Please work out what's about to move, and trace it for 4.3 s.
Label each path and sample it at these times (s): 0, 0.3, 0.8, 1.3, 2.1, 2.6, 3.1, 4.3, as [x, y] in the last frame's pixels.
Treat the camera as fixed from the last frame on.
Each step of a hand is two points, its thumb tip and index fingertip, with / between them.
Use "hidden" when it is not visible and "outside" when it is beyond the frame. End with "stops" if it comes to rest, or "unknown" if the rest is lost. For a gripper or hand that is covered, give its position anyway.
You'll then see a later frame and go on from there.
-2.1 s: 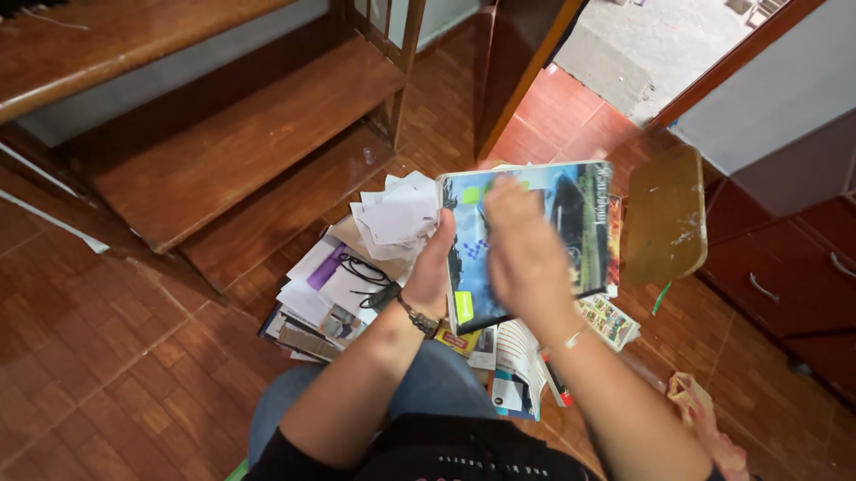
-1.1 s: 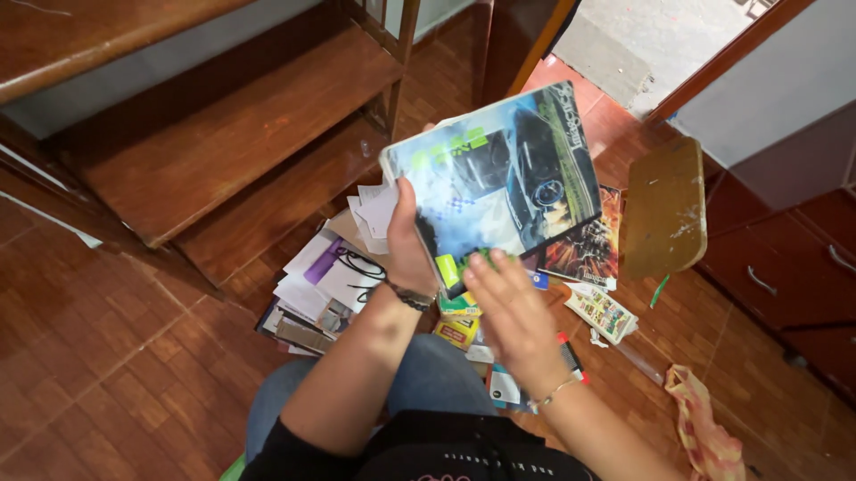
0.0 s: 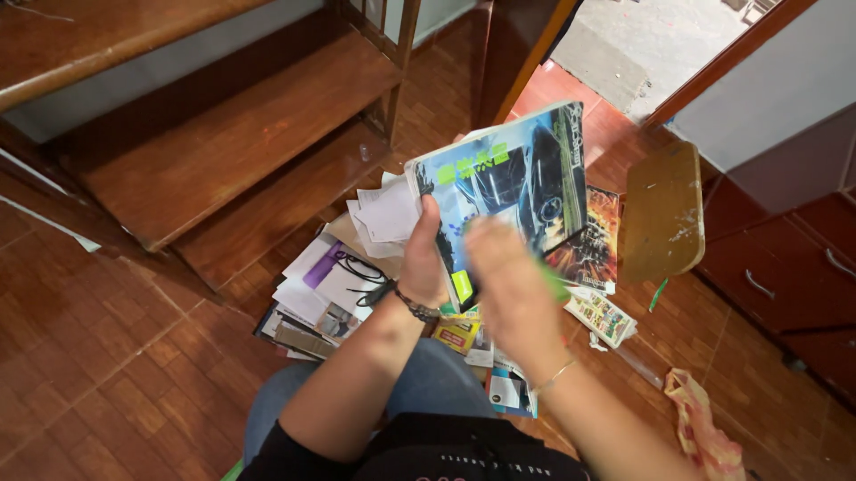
blue car-cover notebook with black back: [500, 200] [488, 193] [464, 87] [456, 6] outside [439, 14] [440, 19] [457, 27]
green cleaning cloth: [546, 281] [524, 224] [488, 129] [448, 106] outside outside [396, 29] outside
left hand: [424, 196]/[464, 158] [411, 191]/[455, 165] [374, 80]/[420, 37] [340, 1]/outside outside outside outside outside
right hand: [505, 271]/[482, 226] [492, 256]/[468, 206] [497, 188]/[482, 133] [458, 150]/[442, 106] [423, 74]/outside [430, 75]/outside [422, 101]/[365, 19] [456, 18]/outside

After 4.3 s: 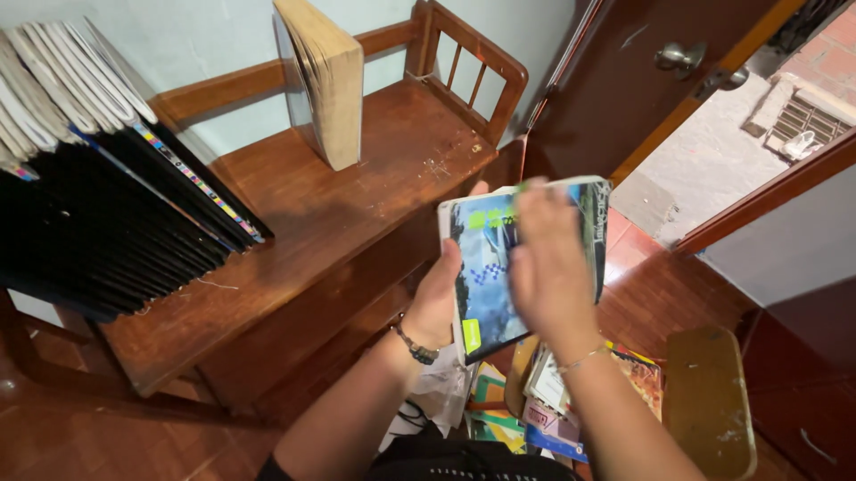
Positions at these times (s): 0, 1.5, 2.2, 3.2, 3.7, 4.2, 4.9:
blue car-cover notebook with black back: [522, 263] [523, 270] [504, 287] [499, 264] [487, 266] [485, 241] [491, 248]
green cleaning cloth: [527, 195] [584, 318] [530, 197] [543, 213] [549, 221] [471, 260] [554, 312]
left hand: [447, 238]/[489, 202] [456, 256]/[453, 226] [470, 276]/[487, 243] [445, 250]/[474, 229] [434, 246]/[462, 226] [430, 231]/[451, 213] [501, 314]/[479, 229]
right hand: [519, 251]/[519, 196] [587, 254]/[584, 243] [524, 275]/[524, 200] [462, 319]/[452, 265] [537, 251]/[553, 199] [479, 312]/[468, 269] [533, 279]/[526, 274]

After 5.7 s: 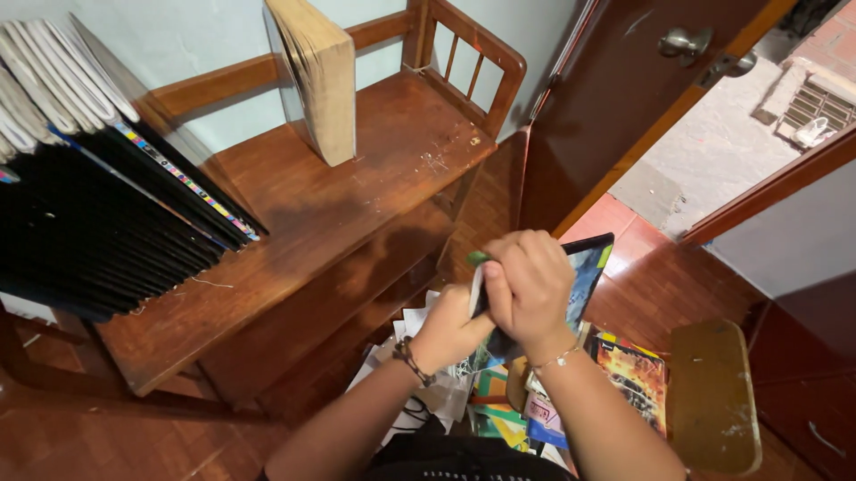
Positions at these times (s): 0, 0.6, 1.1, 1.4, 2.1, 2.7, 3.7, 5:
blue car-cover notebook with black back: [548, 294] [525, 329] [530, 291] [513, 287] [499, 278] [501, 250] [539, 269] [542, 307]
green cleaning cloth: [480, 258] [568, 249] [694, 233] [568, 222] [551, 217] [496, 263] [631, 250] hidden
left hand: [502, 310]/[501, 303] [506, 327]/[516, 314] [468, 300]/[481, 285] [455, 281]/[481, 262] [429, 270]/[468, 238] [408, 249]/[453, 221] [395, 304]/[449, 246] [497, 317]/[510, 248]
right hand: [485, 258]/[489, 248] [591, 240]/[580, 240] [701, 236]/[706, 217] [557, 253]/[572, 209] [541, 251]/[549, 203] [497, 308]/[489, 261] [607, 241]/[615, 214] [496, 241]/[508, 247]

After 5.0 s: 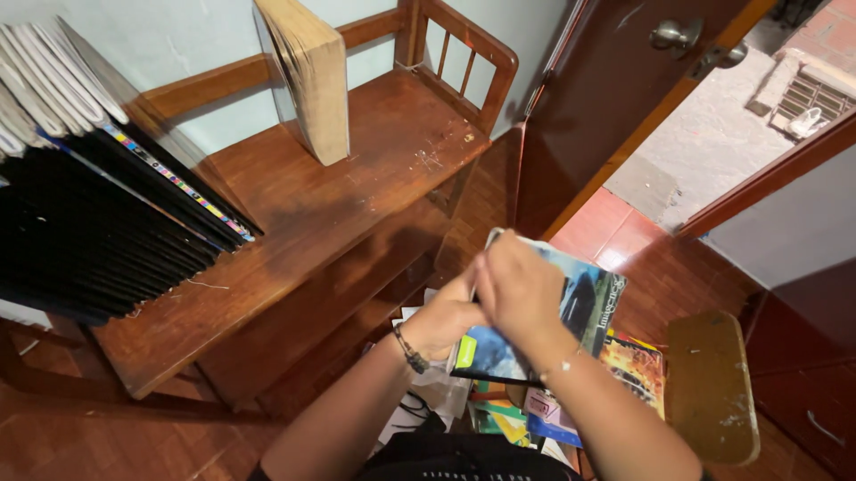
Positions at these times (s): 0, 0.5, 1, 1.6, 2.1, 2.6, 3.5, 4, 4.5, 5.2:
blue car-cover notebook with black back: [540, 310] [529, 307] [515, 299] [422, 272] [246, 138] [199, 183] [221, 191] stops
green cleaning cloth: hidden [523, 212] [589, 229] [435, 243] [305, 255] [290, 274] [430, 322] [499, 332] [520, 369] [524, 402]
left hand: [495, 320]/[508, 250] [488, 317]/[498, 250] [472, 320]/[486, 229] [423, 294]/[391, 209] [270, 288]/[260, 259] [268, 293]/[257, 281] [400, 305]/[386, 287] [490, 324]/[492, 302] [499, 317]/[495, 314] [507, 401]/[513, 369]
right hand: [493, 244]/[505, 251] [501, 227]/[510, 234] [594, 226]/[603, 240] [458, 318]/[458, 249] [284, 211]/[281, 196] [258, 246]/[216, 203] [437, 300]/[425, 298] [516, 317]/[518, 312] [534, 363]/[531, 356] [535, 426]/[542, 374]

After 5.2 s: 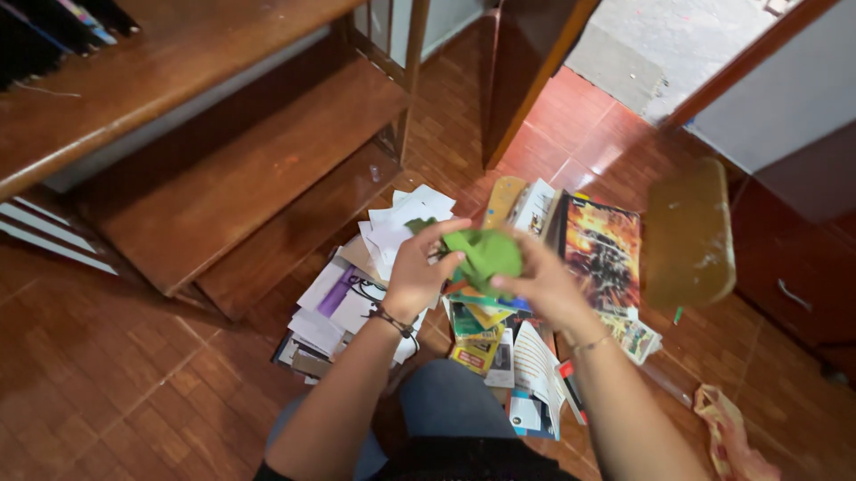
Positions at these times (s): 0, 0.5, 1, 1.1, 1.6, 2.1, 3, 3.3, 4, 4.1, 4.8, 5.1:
green cleaning cloth: [481, 257] [520, 336] [590, 377] [595, 378] [599, 359] [546, 262] [614, 243] [548, 263] [532, 299] [552, 272] [544, 253] [538, 226]
fiery orange car-cover notebook: [601, 257] [601, 257] [592, 260] [594, 261] [573, 286] [563, 282] [543, 307] [541, 339] [529, 305] [533, 306] [526, 282] [509, 257]
left hand: [463, 257]/[468, 223] [509, 307]/[512, 303] [554, 293]/[551, 297] [547, 280]/[546, 279] [497, 294]/[510, 268] [506, 320]/[524, 282] [499, 325]/[534, 281] [520, 279]/[540, 283] [463, 239]/[518, 235] [468, 240]/[520, 234] [466, 245]/[511, 232] [452, 234]/[502, 214]
right hand: [492, 279]/[501, 228] [540, 314]/[529, 305] [596, 370]/[603, 354] [599, 366]/[604, 351] [602, 330]/[602, 316] [554, 300]/[562, 272] [591, 252]/[614, 226] [541, 289]/[551, 265] [525, 327]/[525, 303] [533, 303]/[538, 277] [530, 277]/[536, 266] [524, 253]/[528, 242]

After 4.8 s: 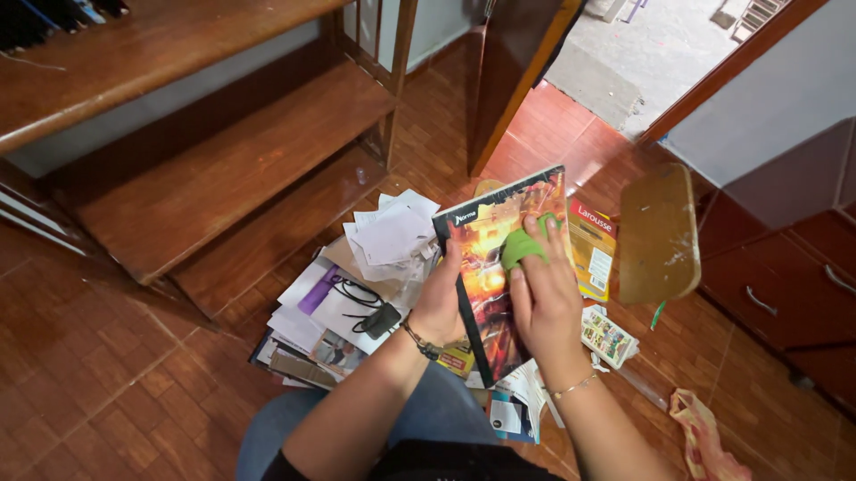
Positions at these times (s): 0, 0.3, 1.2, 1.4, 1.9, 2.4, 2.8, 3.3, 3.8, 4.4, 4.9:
green cleaning cloth: [526, 246] [519, 220] [506, 59] [462, 53] [465, 0] outside outside outside outside [525, 42] [543, 94]
fiery orange car-cover notebook: [508, 271] [494, 251] [481, 98] [480, 74] [451, 43] [446, 51] [446, 54] [441, 56] [449, 58] [430, 58] [452, 78]
left hand: [451, 240]/[495, 230] [438, 228]/[486, 211] [417, 72]/[474, 60] [394, 36]/[467, 30] outside outside outside outside [387, 11]/[452, 13] outside [392, 21]/outside
right hand: [513, 269]/[518, 259] [507, 247]/[510, 236] [493, 87]/[494, 48] [455, 92]/[453, 52] [449, 54]/[445, 2] [486, 2]/outside [472, 26]/outside [466, 32]/outside [442, 26]/outside [517, 40]/[522, 25] [524, 93]/[521, 79]

